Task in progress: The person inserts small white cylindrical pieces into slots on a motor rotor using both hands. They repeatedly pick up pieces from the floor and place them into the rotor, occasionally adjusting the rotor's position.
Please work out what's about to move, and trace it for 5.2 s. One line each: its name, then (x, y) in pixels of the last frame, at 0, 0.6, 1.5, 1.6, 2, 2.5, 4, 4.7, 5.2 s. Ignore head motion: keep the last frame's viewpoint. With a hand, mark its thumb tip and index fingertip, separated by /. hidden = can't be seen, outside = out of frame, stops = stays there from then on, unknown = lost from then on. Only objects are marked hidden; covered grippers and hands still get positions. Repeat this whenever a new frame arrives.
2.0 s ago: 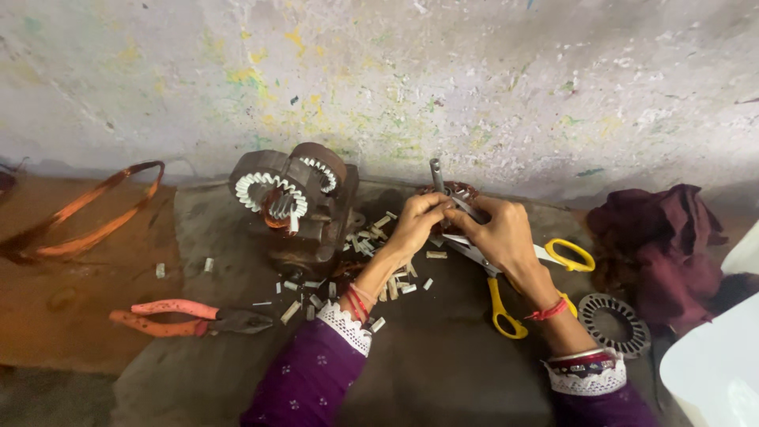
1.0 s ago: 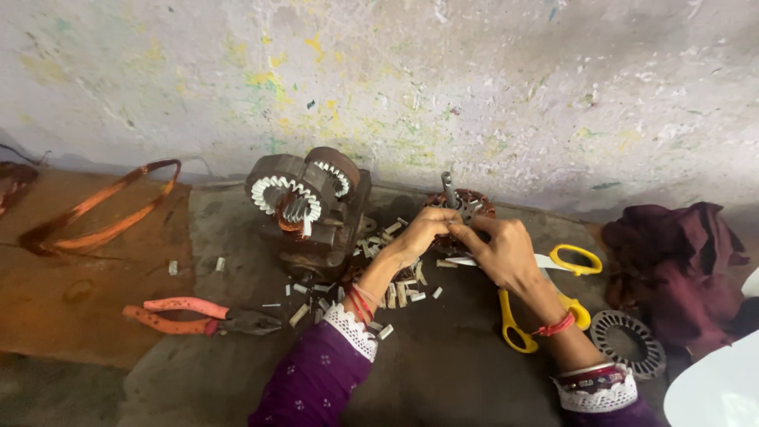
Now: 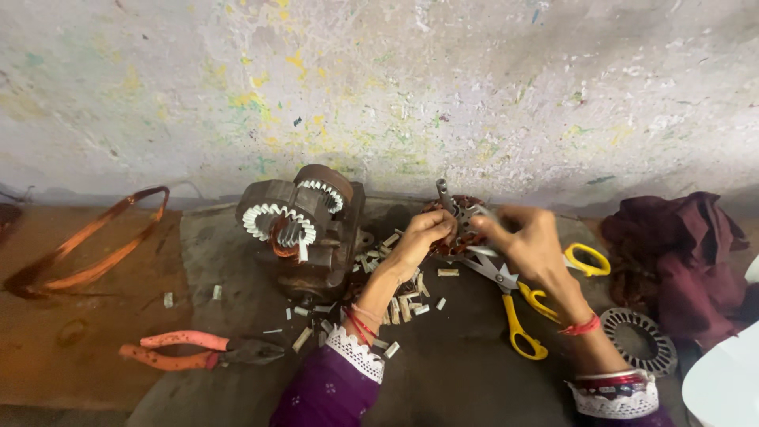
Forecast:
yellow-handled scissors: (549, 259) (534, 261) (538, 257) (539, 257) (536, 259) (541, 257) (533, 257) stops
left hand: (452, 222)/(455, 233) (455, 231)/(462, 230) (461, 240)/(464, 231) (460, 243)/(465, 231) (460, 238)/(460, 224) (464, 236)/(466, 227) (457, 232)/(454, 223) (461, 235)/(458, 231) (455, 228)/(449, 227)
right hand: (480, 221)/(487, 229) (456, 230)/(473, 237) (468, 221)/(476, 227) (468, 221)/(476, 226) (462, 228)/(475, 229) (474, 226)/(479, 235) (463, 224)/(472, 231) (465, 218)/(473, 230) (534, 185)/(530, 213)

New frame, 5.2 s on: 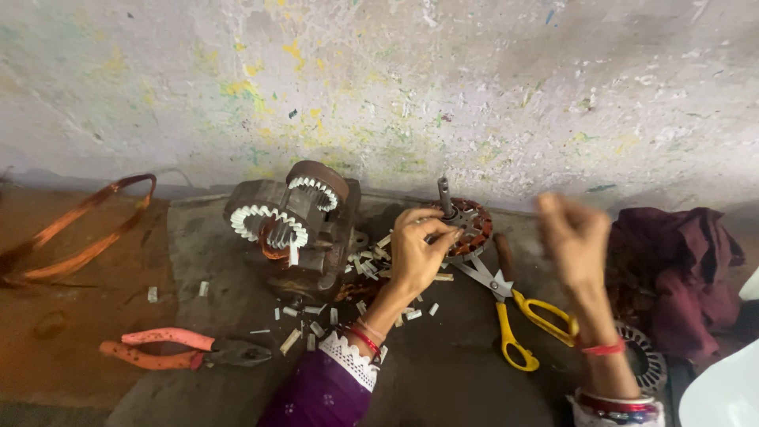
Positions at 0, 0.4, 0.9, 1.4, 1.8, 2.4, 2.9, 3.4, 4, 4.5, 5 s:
yellow-handled scissors: (539, 269) (538, 269) (543, 267) (585, 284) (550, 271) (555, 274) (547, 274) (543, 274) (545, 271) (541, 275) (558, 268)
left hand: (458, 234)/(451, 233) (457, 230)/(454, 222) (459, 234)/(456, 222) (446, 227)/(445, 221) (458, 223)/(461, 219) (434, 207)/(436, 199) (446, 251)/(445, 240) (461, 231)/(463, 229) (456, 225)/(463, 230) (464, 240)/(469, 241) (461, 237)/(464, 235)
right hand: (543, 194)/(537, 223) (463, 231)/(475, 231) (468, 227)/(474, 229) (568, 180)/(557, 218) (482, 217)/(487, 235) (509, 204)/(511, 240) (488, 219)/(489, 232) (487, 220)/(486, 231) (471, 234)/(485, 232) (466, 234)/(481, 250) (504, 215)/(504, 237)

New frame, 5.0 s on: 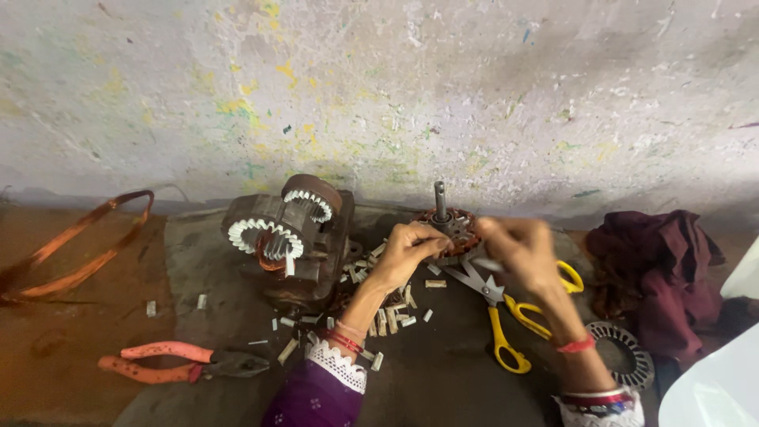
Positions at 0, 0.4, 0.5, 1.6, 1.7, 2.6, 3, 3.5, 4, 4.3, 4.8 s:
yellow-handled scissors: (540, 273) (522, 277) (521, 278) (572, 292) (567, 294) (524, 278) (576, 295) (524, 277) (532, 275) (565, 292) (514, 289)
left hand: (447, 244)/(450, 242) (446, 247)/(452, 246) (447, 249)/(451, 249) (446, 248)/(450, 244) (444, 248)/(449, 243) (446, 250)/(452, 250) (441, 246)/(446, 241) (447, 250)/(454, 246) (449, 251)/(454, 246) (439, 241)/(444, 237) (428, 225)/(432, 217)
right hand: (487, 222)/(488, 244) (449, 243)/(463, 249) (446, 245)/(462, 252) (528, 202)/(527, 225) (522, 200)/(526, 231) (448, 242)/(458, 257) (554, 194)/(554, 235) (445, 244)/(464, 251) (465, 233)/(468, 251) (523, 201)/(528, 239) (438, 276)/(464, 271)

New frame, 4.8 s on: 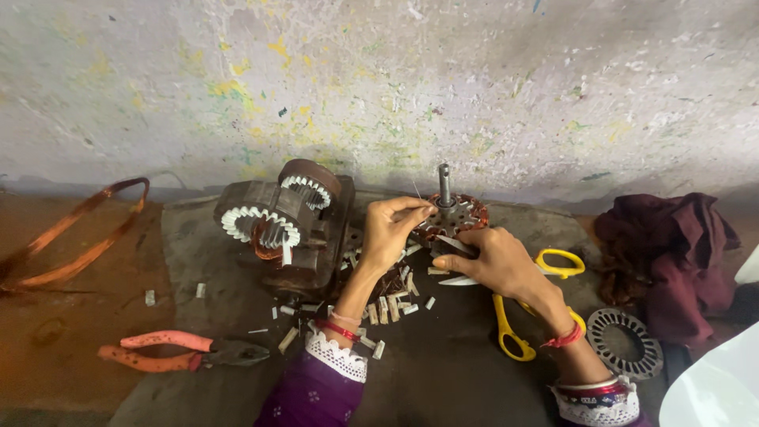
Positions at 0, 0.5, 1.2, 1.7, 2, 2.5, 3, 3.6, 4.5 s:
yellow-handled scissors: (517, 274) (501, 284) (496, 290) stops
left hand: (427, 211)/(431, 203) (424, 209)/(427, 201) (438, 211)/(442, 202) (449, 230)/(452, 219) (438, 227)/(448, 217) (451, 222)/(448, 218) (444, 215)/(445, 215) (452, 218)/(447, 214) (444, 214)/(440, 211)
right hand: (439, 264)/(465, 258) (444, 254)/(456, 249) (446, 225)/(448, 217) (466, 213)/(461, 213) (466, 215)/(462, 207) (471, 213)/(469, 205) (463, 224)/(462, 217) stops

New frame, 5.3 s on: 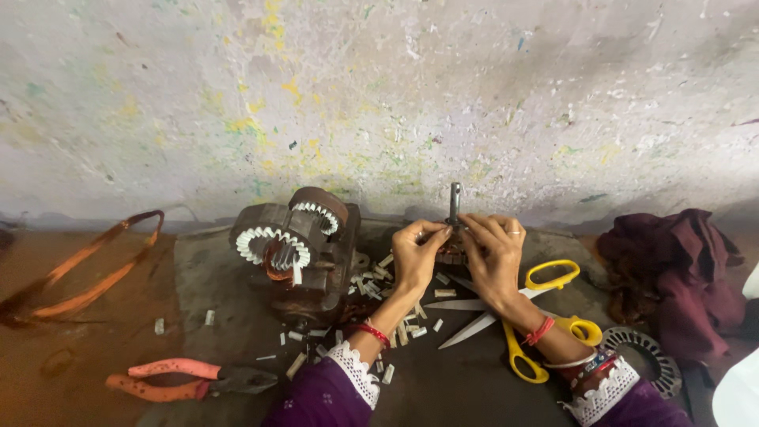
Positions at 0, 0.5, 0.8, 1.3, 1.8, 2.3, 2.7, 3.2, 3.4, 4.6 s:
left hand: (447, 231)/(449, 229) (451, 236)/(452, 235) (454, 236)/(455, 232) (454, 224)/(454, 218) (458, 243)/(450, 238) (461, 250)/(458, 239) (457, 248)/(453, 228) (461, 238)/(462, 233) stops
right hand: (464, 235)/(462, 216) (467, 231)/(464, 225) (470, 228)/(469, 218) (471, 229)/(473, 219) (482, 227)/(482, 204) (473, 240)/(460, 220) (473, 231)/(467, 218) (490, 225)/(503, 194) (477, 232)/(474, 221) (465, 228)/(465, 220)

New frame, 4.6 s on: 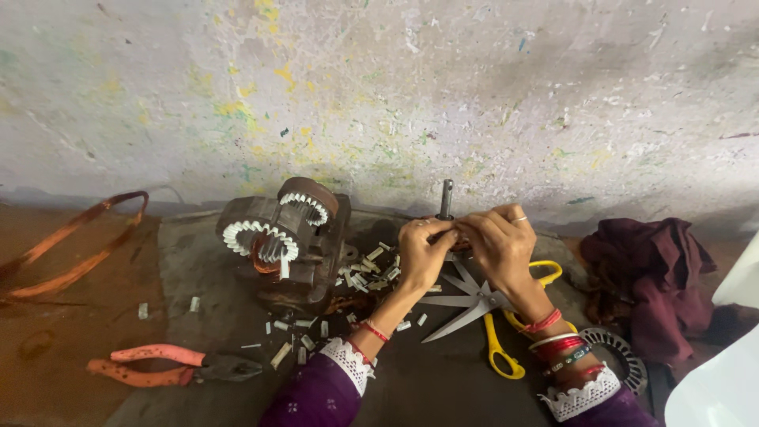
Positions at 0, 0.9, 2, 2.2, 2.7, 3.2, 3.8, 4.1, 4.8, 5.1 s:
right hand: (462, 224)/(462, 217) (474, 224)/(473, 218) (476, 217)/(479, 205) (487, 215)/(502, 191) (463, 228)/(468, 228) (467, 223)/(471, 228) (476, 216)/(468, 209) (469, 219)/(460, 200) (470, 220)/(472, 212) (470, 219)/(471, 213)

